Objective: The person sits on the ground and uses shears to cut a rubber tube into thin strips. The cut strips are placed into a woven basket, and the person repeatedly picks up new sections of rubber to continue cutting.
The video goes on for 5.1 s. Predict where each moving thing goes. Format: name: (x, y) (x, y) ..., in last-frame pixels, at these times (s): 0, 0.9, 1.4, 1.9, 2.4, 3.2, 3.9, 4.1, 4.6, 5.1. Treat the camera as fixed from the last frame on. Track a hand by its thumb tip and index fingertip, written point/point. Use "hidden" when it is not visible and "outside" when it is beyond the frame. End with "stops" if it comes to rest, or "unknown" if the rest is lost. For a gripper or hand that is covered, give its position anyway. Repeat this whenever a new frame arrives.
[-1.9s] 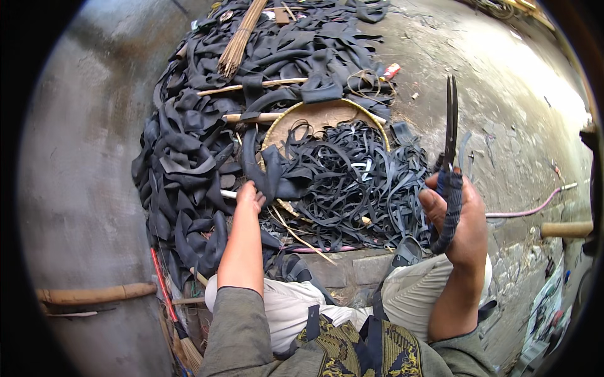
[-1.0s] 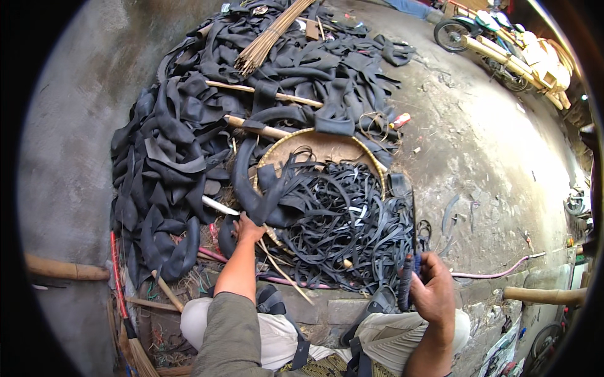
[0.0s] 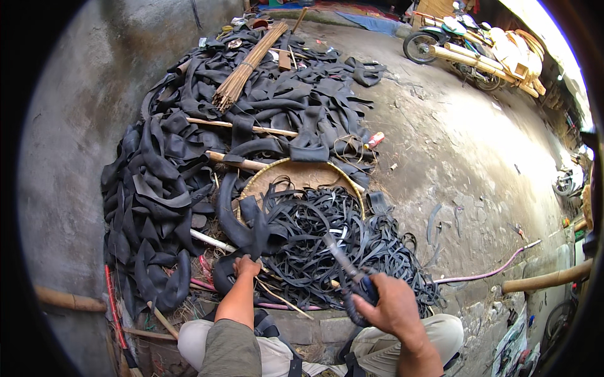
shears with wrapped handles: (351, 273) (371, 237) (414, 243) (390, 243) (342, 260) (302, 323) (285, 327) (284, 328) (286, 331) (289, 326)
black rubber tube section: (226, 272) (310, 218) (354, 269) (329, 283) (278, 261) (222, 245) (225, 248) (231, 250) (234, 256) (252, 261)
left hand: (260, 264)/(248, 257) (292, 215)/(290, 209) (338, 296)/(344, 281) (315, 268)/(325, 252) (255, 247)/(258, 223) (189, 223)/(196, 214) (192, 226)/(198, 216) (200, 227)/(205, 217) (207, 229)/(207, 219) (227, 238)/(226, 226)
right hand: (353, 300)/(371, 283) (349, 254)/(364, 236) (394, 255)/(386, 238) (375, 239)/(370, 237) (323, 282)/(322, 270) (303, 353)/(298, 338) (287, 355)/(282, 339) (284, 356)/(285, 335) (278, 362)/(282, 332) (278, 352)/(283, 326)

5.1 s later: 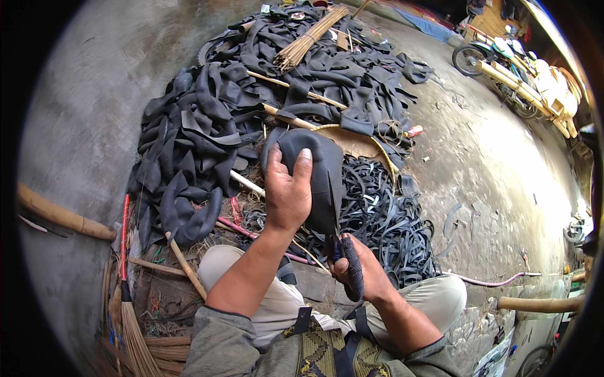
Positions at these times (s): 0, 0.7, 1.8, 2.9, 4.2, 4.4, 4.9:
shears with wrapped handles: (340, 243) (353, 232) (344, 238) (352, 238) (370, 224) (360, 235) (352, 244)
black rubber tube section: (321, 177) (339, 187) (334, 196) (350, 193) (360, 189) (345, 189) (332, 182)
left hand: (307, 150)/(305, 143) (324, 163)/(323, 151) (307, 148)/(315, 147) (331, 160)/(336, 157) (349, 175)/(357, 168) (303, 140)/(348, 154) (314, 141)/(314, 133)
right hand: (330, 263)/(328, 251) (342, 249)/(339, 253) (331, 259)/(334, 258) (341, 263)/(343, 252) (355, 237)/(354, 244) (345, 252)/(349, 256) (346, 267)/(342, 261)

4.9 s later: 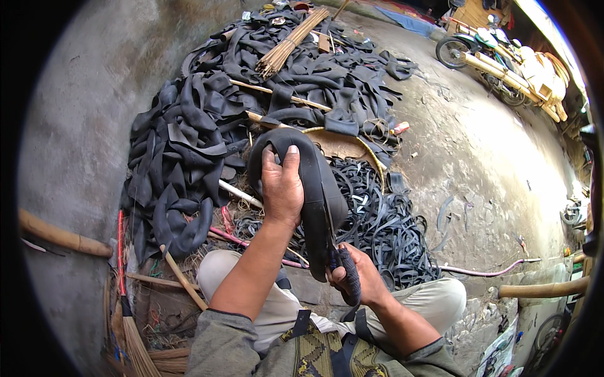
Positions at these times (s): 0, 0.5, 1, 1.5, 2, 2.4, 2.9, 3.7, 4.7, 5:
shears with wrapped handles: (337, 247) (341, 245) (345, 238) (352, 234) (358, 228) (339, 247) (334, 243) (342, 238) (357, 227) (337, 243)
black rubber tube section: (314, 187) (324, 190) (331, 188) (339, 184) (345, 187) (316, 188) (319, 188) (329, 190) (342, 182) (314, 183)
left hand: (293, 147)/(292, 139) (304, 152)/(307, 147) (313, 160)/(312, 147) (326, 169)/(329, 158) (328, 177)/(336, 165) (287, 142)/(308, 146) (295, 149)/(298, 147) (310, 160)/(312, 155) (330, 176)/(338, 163) (285, 146)/(300, 145)
right hand: (331, 270)/(330, 264) (325, 270)/(327, 259) (327, 263)/(335, 254) (335, 255)/(339, 253) (340, 245)/(347, 247) (327, 269)/(334, 264) (329, 267)/(328, 262) (323, 260)/(328, 251) (342, 246)/(345, 248) (323, 264)/(330, 263)

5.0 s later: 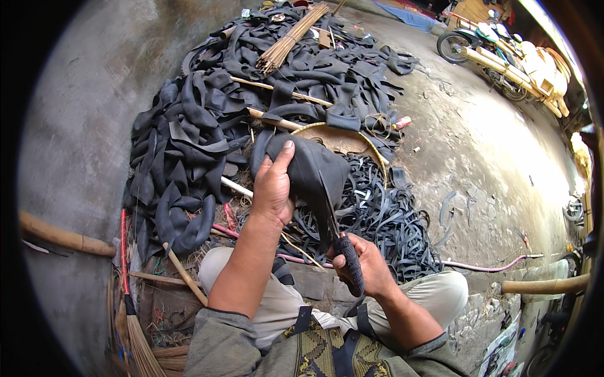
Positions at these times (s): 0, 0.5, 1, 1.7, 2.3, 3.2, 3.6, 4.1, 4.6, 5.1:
shears with wrapped handles: (340, 238) (338, 234) (346, 230) (349, 227) (328, 235) (346, 222) (357, 217) (337, 223) (345, 216) (366, 206)
black rubber tube section: (316, 177) (320, 173) (331, 172) (332, 171) (314, 171) (330, 171) (341, 174) (324, 178) (335, 184) (346, 205)
left hand: (286, 141)/(301, 140) (298, 145)/(306, 140) (316, 154)/(325, 150) (304, 152)/(324, 146) (287, 142)/(298, 136) (316, 159)/(324, 150) (328, 169)/(336, 159) (304, 149)/(320, 152) (318, 159)/(330, 158) (324, 164)/(336, 171)
right hand: (325, 259)/(333, 258) (331, 256)/(325, 247) (329, 249)/(333, 245) (333, 249)/(338, 251) (320, 260)/(320, 248) (336, 240)/(332, 230) (339, 231)/(343, 232) (320, 248)/(327, 246) (325, 238)/(330, 237) (353, 219)/(350, 227)

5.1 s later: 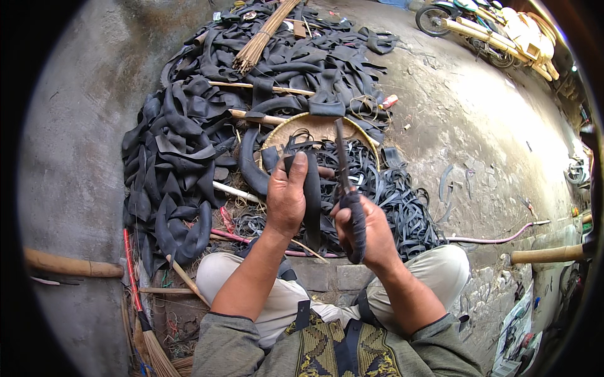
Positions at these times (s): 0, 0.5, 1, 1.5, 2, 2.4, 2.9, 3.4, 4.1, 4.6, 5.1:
shears with wrapped handles: (348, 193) (369, 189) (401, 177) (383, 183) (354, 203) (348, 201) (345, 202) (346, 202) (340, 216) stops
black rubber tube section: (329, 195) (343, 215) (363, 203) (339, 182) (278, 151) (280, 144) (275, 141) (286, 142) (281, 155) (292, 160) (295, 161)
long black rubber piece: (310, 188) (328, 240) stops
left hand: (300, 156)/(314, 161) (338, 199)/(343, 195) (335, 187)/(349, 202) (335, 179)/(345, 171) (286, 154)/(283, 140) (289, 155)/(282, 136) (294, 158)/(286, 135) (300, 158)/(293, 133) (293, 167)/(285, 148) (305, 174)/(297, 156) (307, 175)/(301, 157)
right hand: (335, 208)/(336, 217) (364, 183)/(348, 196) (378, 190)/(383, 179) (363, 197)/(368, 189) (339, 235)/(350, 221) (343, 232)/(349, 218) (340, 224)/(347, 213) (343, 229)/(348, 218) (332, 246)/(337, 231) (326, 245)/(337, 230) (325, 242)/(332, 237)

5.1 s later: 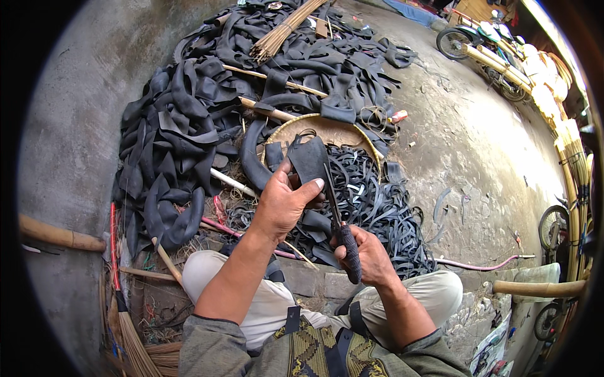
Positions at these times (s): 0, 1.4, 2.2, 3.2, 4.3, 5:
black rubber tube section: (310, 165) (319, 181) (326, 181) (321, 176) stops
left hand: (321, 181)/(317, 161) (328, 183)/(330, 165) (332, 193)/(332, 166) (325, 182)/(328, 163) (329, 196)/(324, 158) (322, 188)/(324, 162)
right hand: (328, 252)/(333, 247) (325, 246)/(334, 243) (326, 240)/(344, 230) (324, 247)/(345, 237) (323, 244)/(349, 231) (324, 246)/(347, 235)

